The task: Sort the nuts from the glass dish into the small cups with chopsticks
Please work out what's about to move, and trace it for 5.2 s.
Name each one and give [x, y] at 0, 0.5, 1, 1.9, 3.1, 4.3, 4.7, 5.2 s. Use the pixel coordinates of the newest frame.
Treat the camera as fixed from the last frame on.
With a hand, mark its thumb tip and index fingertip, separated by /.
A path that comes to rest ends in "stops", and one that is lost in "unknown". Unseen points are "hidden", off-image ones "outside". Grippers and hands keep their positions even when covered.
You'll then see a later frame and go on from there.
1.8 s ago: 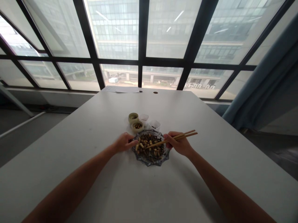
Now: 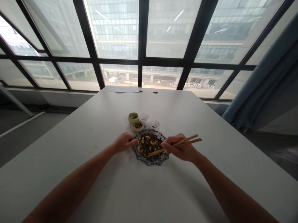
pair of wooden chopsticks: [174, 146] [174, 144] [178, 132] [184, 128] [188, 128] [152, 115] [148, 114] [149, 113]
left hand: [138, 140]/[128, 143] [138, 140]/[128, 143] [133, 133]/[135, 127] [139, 125]/[140, 124] [148, 119]/[150, 119] [132, 124]/[132, 116] [130, 122]/[133, 114] [132, 119]/[135, 115]
right hand: [161, 144]/[169, 154] [161, 141]/[169, 152] [179, 123]/[178, 131] [187, 120]/[185, 128] [191, 121]/[187, 127] [143, 110]/[147, 118] [139, 110]/[144, 117] [143, 109]/[147, 115]

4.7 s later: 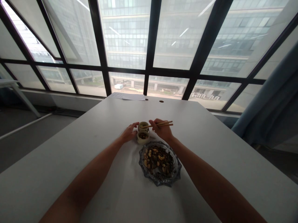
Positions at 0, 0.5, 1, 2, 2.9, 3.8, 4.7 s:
pair of wooden chopsticks: [157, 125] [159, 125] [190, 148] [180, 149] [181, 149] [194, 145] [176, 147]
left hand: [136, 132]/[140, 123] [139, 129]/[141, 124] [135, 130]/[130, 136] [147, 148]/[134, 151] [140, 138]/[134, 143] [141, 144]/[140, 140] [141, 144]/[139, 137]
right hand: [148, 121]/[153, 129] [153, 120]/[156, 127] [177, 143]/[184, 152] [174, 140]/[173, 151] [174, 142]/[173, 151] [191, 135]/[184, 141] [171, 138]/[169, 149]

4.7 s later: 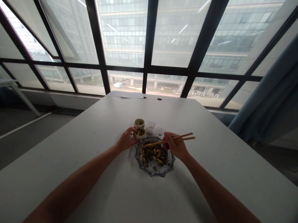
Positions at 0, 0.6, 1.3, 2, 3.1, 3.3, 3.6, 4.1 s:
pair of wooden chopsticks: [169, 141] [173, 136] [175, 132] [176, 142] [176, 142] [175, 142] [174, 143] [179, 136]
right hand: [164, 133]/[163, 143] [174, 127]/[173, 136] [173, 125]/[170, 130] [172, 133]/[170, 143] [173, 132]/[171, 142] [171, 133]/[171, 143] [170, 134]/[169, 143] [182, 126]/[177, 134]

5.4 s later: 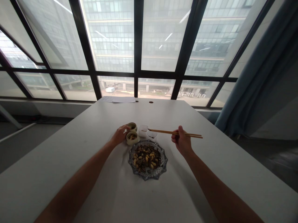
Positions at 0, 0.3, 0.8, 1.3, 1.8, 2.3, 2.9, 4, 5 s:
pair of wooden chopsticks: [175, 133] [178, 133] [180, 133] [180, 134] [171, 142] [166, 143] [167, 141] [174, 135] [151, 126]
left hand: [128, 132]/[131, 130] [132, 126]/[133, 126] [150, 136]/[148, 142] [150, 137]/[150, 140] [136, 135]/[137, 134] [131, 138]/[131, 133] [129, 135]/[129, 131] unknown
right hand: [180, 125]/[176, 132] [183, 125]/[179, 132] [186, 125]/[182, 132] [184, 126]/[179, 134] [169, 131]/[168, 141] [158, 139]/[161, 147] [164, 132]/[163, 141] [174, 129]/[169, 135] [145, 121]/[146, 128]

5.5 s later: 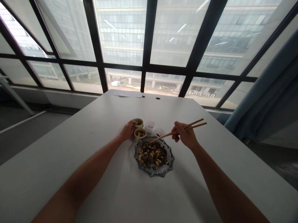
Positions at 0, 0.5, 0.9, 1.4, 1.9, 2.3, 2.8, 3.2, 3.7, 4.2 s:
pair of wooden chopsticks: [177, 132] [175, 140] [174, 141] [176, 139] [179, 137] [176, 128] [159, 121] [172, 131] [176, 146] [174, 148]
left hand: [136, 129]/[137, 125] [137, 126]/[135, 119] [137, 126]/[136, 118] [136, 128]/[138, 123] [135, 130]/[136, 126] [135, 130]/[135, 125] [136, 129]/[135, 125] [135, 129]/[135, 123] stops
right hand: [175, 122]/[172, 132] [169, 135]/[169, 143] [170, 134]/[169, 142] [176, 131]/[173, 139] [185, 127]/[180, 135] [184, 120]/[178, 127] [156, 115]/[155, 122] [173, 120]/[168, 130] [167, 140]/[169, 149] [164, 143]/[166, 151]

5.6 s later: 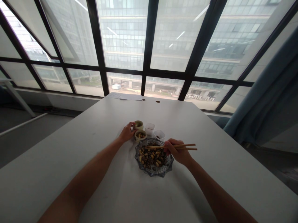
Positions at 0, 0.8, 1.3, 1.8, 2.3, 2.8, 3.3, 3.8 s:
pair of wooden chopsticks: [171, 147] [176, 138] [178, 134] [177, 143] [176, 145] [174, 150] [170, 151] [179, 144]
right hand: [165, 142]/[165, 151] [180, 131]/[175, 138] [179, 126]/[173, 131] [171, 136]/[171, 146] [171, 137]/[171, 146] [168, 140]/[169, 152] [164, 142]/[165, 153] [173, 135]/[171, 145]

